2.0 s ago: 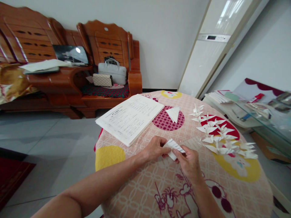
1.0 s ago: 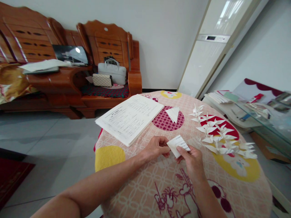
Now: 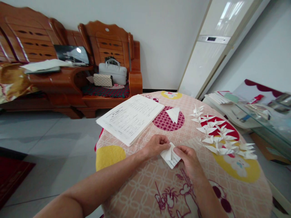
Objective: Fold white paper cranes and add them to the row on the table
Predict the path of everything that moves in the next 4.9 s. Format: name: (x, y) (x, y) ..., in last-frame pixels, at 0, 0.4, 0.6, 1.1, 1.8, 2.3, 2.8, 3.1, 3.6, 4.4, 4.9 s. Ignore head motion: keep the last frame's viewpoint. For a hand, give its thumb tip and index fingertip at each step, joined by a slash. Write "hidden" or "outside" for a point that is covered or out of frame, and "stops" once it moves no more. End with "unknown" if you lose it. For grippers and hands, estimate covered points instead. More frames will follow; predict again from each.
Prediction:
left hand: (171, 147)/(168, 147) (169, 151)/(172, 148) (167, 153)/(171, 148) (163, 154)/(170, 152) (164, 158)/(166, 161) (162, 162)/(167, 161) (163, 161)/(166, 162) (163, 161)/(166, 162) (164, 163)/(166, 164) (162, 161)/(166, 162) (162, 162)/(166, 163)
right hand: (174, 150)/(172, 155) (170, 155)/(171, 158) (171, 156)/(173, 157) (176, 153)/(172, 151) (174, 152)/(173, 153) (175, 154)/(173, 156) (176, 155)/(173, 157) (176, 154)/(173, 157) (175, 154)/(172, 157) (177, 150)/(174, 151) (176, 152)/(175, 151)

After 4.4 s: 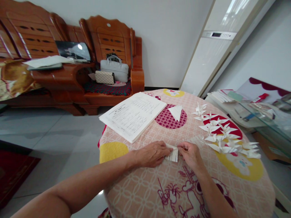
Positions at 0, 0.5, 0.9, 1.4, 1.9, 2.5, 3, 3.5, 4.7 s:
right hand: (179, 147)/(177, 149) (178, 150)/(178, 149) (176, 150)/(179, 151) (176, 150)/(179, 152) (178, 150)/(180, 151) (180, 148)/(183, 151) (179, 146)/(182, 151) (185, 160)/(178, 154) (173, 159)/(171, 160)

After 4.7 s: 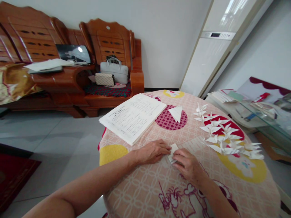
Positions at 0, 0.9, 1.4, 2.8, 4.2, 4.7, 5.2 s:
left hand: (164, 155)/(173, 157) (170, 153)/(170, 156) stops
right hand: (174, 161)/(171, 162) (175, 154)/(172, 157) (177, 155)/(175, 157) (178, 154)/(176, 157) (182, 156)/(181, 159) stops

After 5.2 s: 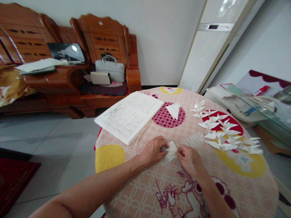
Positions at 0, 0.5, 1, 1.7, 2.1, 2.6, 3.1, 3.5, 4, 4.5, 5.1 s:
partly folded printed white paper: (171, 151) (171, 151) (172, 151) (171, 150) (171, 150) (170, 150) (170, 153) (174, 149) (173, 143) (168, 151) (167, 150)
left hand: (166, 152)/(169, 149) (165, 152)/(169, 150) (166, 152)/(169, 149) (165, 151)/(169, 149) (164, 149)/(168, 148) (161, 146)/(168, 143) (169, 154)/(171, 145) (176, 148)/(177, 140) (171, 145)/(168, 146) (165, 158)/(164, 159) (164, 153)/(164, 156)
right hand: (179, 152)/(178, 155) (177, 152)/(178, 155) (184, 153)/(182, 153) (177, 159)/(169, 156) (173, 162)/(165, 156) (174, 150)/(172, 143) (173, 152)/(171, 142) (177, 147)/(178, 154) (180, 146)/(178, 149) (174, 158)/(170, 160) (171, 153)/(171, 158)

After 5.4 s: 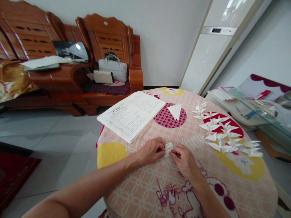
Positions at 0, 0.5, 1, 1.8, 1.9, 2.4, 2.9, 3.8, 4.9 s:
left hand: (164, 153)/(164, 156) (162, 154)/(169, 156) (162, 156)/(168, 158) (162, 156)/(167, 159) (162, 156)/(167, 159) (163, 158)/(165, 161) (163, 159)/(165, 161) (163, 165)/(167, 161) (162, 164)/(165, 163)
right hand: (171, 152)/(172, 157) (171, 152)/(171, 156) (174, 153)/(173, 158) (174, 151)/(174, 156) (174, 151)/(174, 156) (178, 152)/(176, 155) (178, 154)/(177, 157) (172, 154)/(177, 157) (179, 155)/(178, 155)

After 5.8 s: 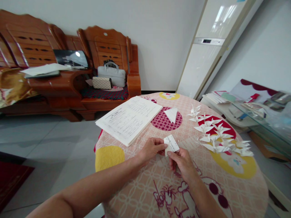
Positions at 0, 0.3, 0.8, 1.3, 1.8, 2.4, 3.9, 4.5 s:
partly folded printed white paper: (171, 145) (171, 148) (164, 158) (165, 158) (166, 157) stops
left hand: (169, 146)/(167, 149) (170, 146)/(168, 150) (163, 153)/(161, 155) (162, 154)/(165, 155) (165, 164)/(165, 166) (163, 156)/(163, 158) stops
right hand: (168, 151)/(169, 156) (166, 153)/(168, 160) (175, 151)/(173, 151) (174, 160)/(166, 161) (174, 163)/(166, 164) (175, 163)/(168, 166) (172, 162)/(167, 166) (172, 164)/(166, 163)

